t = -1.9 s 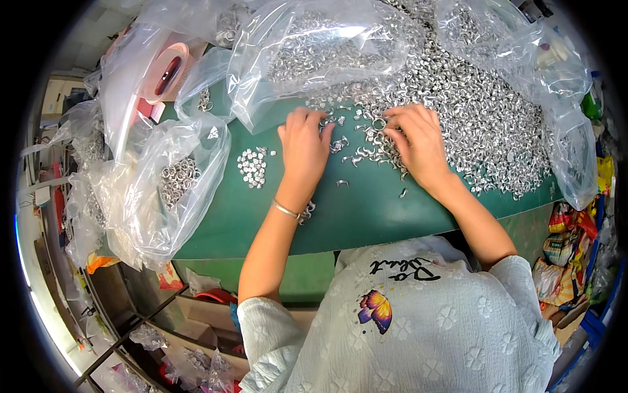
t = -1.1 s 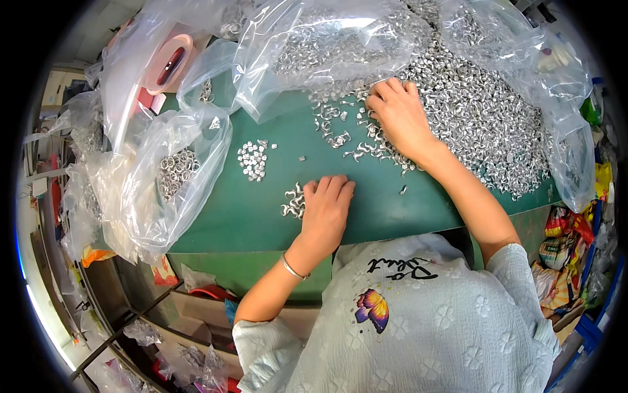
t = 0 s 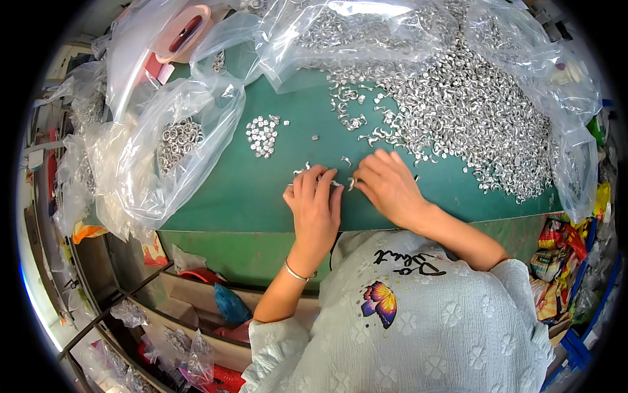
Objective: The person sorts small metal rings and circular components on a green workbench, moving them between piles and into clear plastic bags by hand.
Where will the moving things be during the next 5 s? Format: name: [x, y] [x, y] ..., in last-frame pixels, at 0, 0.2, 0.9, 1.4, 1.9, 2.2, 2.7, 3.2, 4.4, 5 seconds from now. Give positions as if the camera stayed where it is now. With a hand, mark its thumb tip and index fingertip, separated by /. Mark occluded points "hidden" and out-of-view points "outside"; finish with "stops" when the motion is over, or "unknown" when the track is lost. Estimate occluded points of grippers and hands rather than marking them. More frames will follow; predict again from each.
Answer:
left hand: [335, 188]/[332, 171] [336, 191]/[332, 174] [341, 177]/[345, 157] [366, 166]/[376, 143] [380, 159]/[393, 139] [360, 178]/[367, 161] [367, 172]/[374, 152] [350, 183]/[352, 163] [369, 122]/[373, 109] [362, 102]/[361, 94]
right hand: [361, 187]/[358, 176] [358, 170]/[352, 159] [387, 155]/[382, 138] [419, 152]/[417, 145] [418, 137]/[413, 124] [405, 137]/[404, 121] [405, 154]/[402, 138] [404, 134]/[406, 121] [391, 147]/[390, 123] [390, 114]/[394, 90]

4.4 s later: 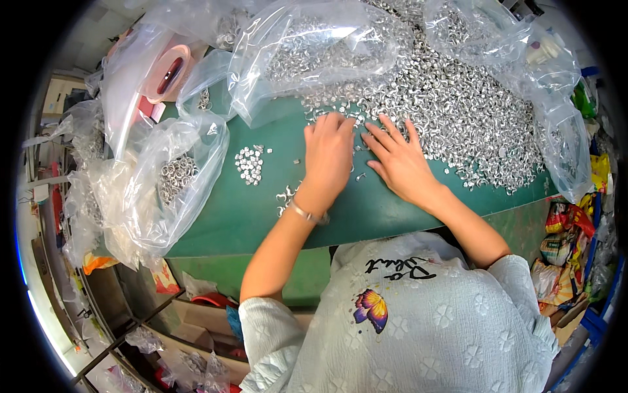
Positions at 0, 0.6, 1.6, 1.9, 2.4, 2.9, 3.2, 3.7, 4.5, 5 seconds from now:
left hand: [348, 139]/[350, 125] [338, 120]/[336, 113] [333, 202]/[332, 186] [341, 203]/[341, 187] [329, 206]/[329, 195] [328, 194]/[326, 179] [338, 186]/[335, 168] [347, 205]/[346, 189] [342, 207]/[346, 194] [329, 205]/[333, 190]
right hand: [372, 159]/[369, 137] [367, 127]/[369, 104] [367, 158]/[367, 151] [365, 156]/[366, 137] [384, 171]/[382, 145] [386, 146]/[387, 133] [379, 121]/[382, 117] [370, 164]/[370, 156] [390, 165]/[399, 128] [393, 120]/[385, 107]

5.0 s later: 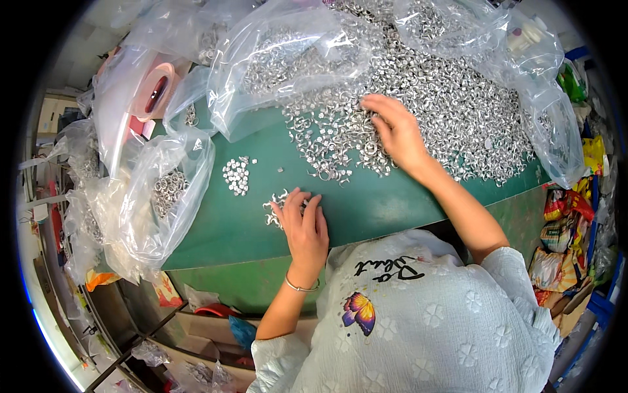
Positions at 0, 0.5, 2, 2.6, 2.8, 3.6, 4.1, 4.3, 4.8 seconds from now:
bunch of silver metal rings: hidden hidden [366, 210] [363, 210] [352, 208] [363, 217] [363, 218] [369, 218] [362, 214]
few small silver metal parts: hidden hidden hidden hidden hidden [368, 115] [373, 96] [388, 101] [441, 128]
left hand: [316, 211]/[318, 196] [327, 184]/[326, 173] [357, 194]/[376, 188] [350, 192]/[368, 187] [344, 187]/[360, 179] [359, 202]/[371, 189] [364, 202]/[372, 188] [368, 204]/[376, 190] [359, 200]/[367, 187]
right hand: [373, 122]/[364, 109] [383, 125]/[385, 121] [371, 148]/[371, 142] [356, 128]/[358, 122] [358, 179]/[356, 173] [368, 118]/[363, 117] [367, 104]/[373, 100] [378, 110]/[383, 109] [449, 114]/[433, 100]

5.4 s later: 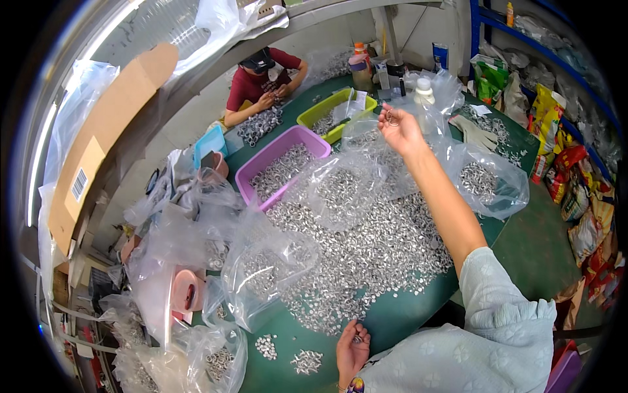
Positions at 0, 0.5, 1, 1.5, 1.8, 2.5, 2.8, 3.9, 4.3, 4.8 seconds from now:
bunch of silver metal rings: [357, 339] [356, 334] [361, 334] [364, 348] [357, 348] [355, 355] [356, 357] [291, 368] [308, 359] [363, 313]
few small silver metal parts: [390, 119] [363, 145] hidden hidden hidden hidden hidden hidden hidden hidden
left hand: [351, 331]/[354, 320] [349, 326]/[352, 317] [354, 328]/[357, 317] [360, 342]/[362, 328] [359, 346]/[355, 331] [347, 351]/[351, 338] [349, 352]/[349, 338] [278, 370]/[281, 355] [299, 358]/[301, 344] [349, 319]/[364, 308]
right hand: [385, 117]/[380, 111] [366, 137]/[363, 138] [375, 132]/[371, 132] [354, 302]/[341, 294] [356, 296]/[348, 289] [356, 325]/[342, 308] [364, 313]/[354, 302] [356, 318]/[351, 313] [360, 315]/[355, 312] [363, 318]/[355, 308]

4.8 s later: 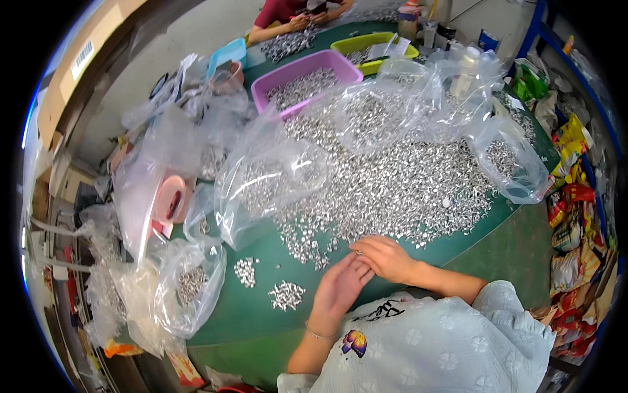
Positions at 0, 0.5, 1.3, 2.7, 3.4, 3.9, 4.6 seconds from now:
bunch of silver metal rings: [359, 254] [369, 234] hidden hidden hidden hidden hidden
left hand: [343, 257]/[362, 249] [352, 261]/[370, 249] [208, 287]/[210, 268] [313, 246]/[307, 225] [375, 270]/[379, 253] [342, 258]/[336, 238] [325, 238]/[319, 223]
right hand: [357, 260]/[351, 247] [373, 220]/[358, 227] [362, 261]/[354, 257] [338, 244]/[325, 230] [378, 231]/[372, 224] [375, 250]/[371, 244] [337, 236]/[334, 232]

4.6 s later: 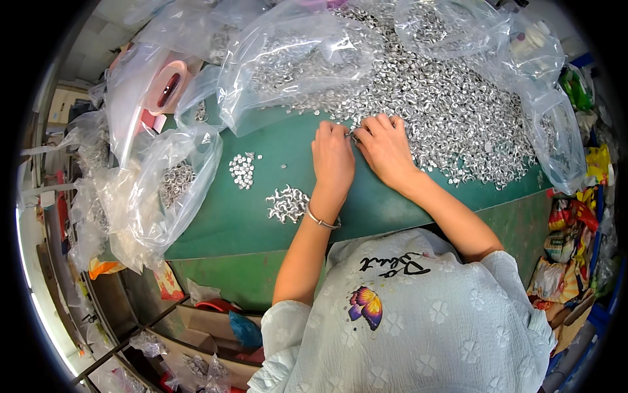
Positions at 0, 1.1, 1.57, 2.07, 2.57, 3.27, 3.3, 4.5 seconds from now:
small cluster of metal scraps: hidden [359, 176] [359, 191] [372, 205] [383, 209] [384, 206] [381, 205] hidden
left hand: [346, 144]/[343, 125] [368, 185]/[359, 162] [365, 207]/[346, 171] [380, 215]/[379, 191] [388, 219]/[379, 192] [394, 205]/[373, 183] [389, 207]/[368, 186] [301, 201]/[295, 193]
right hand: [362, 145]/[360, 138] [396, 146]/[394, 139] [377, 186]/[365, 166] [410, 204]/[404, 179] [399, 199]/[398, 185] [389, 184]/[388, 181] [384, 182]/[383, 179] [337, 197]/[328, 187]

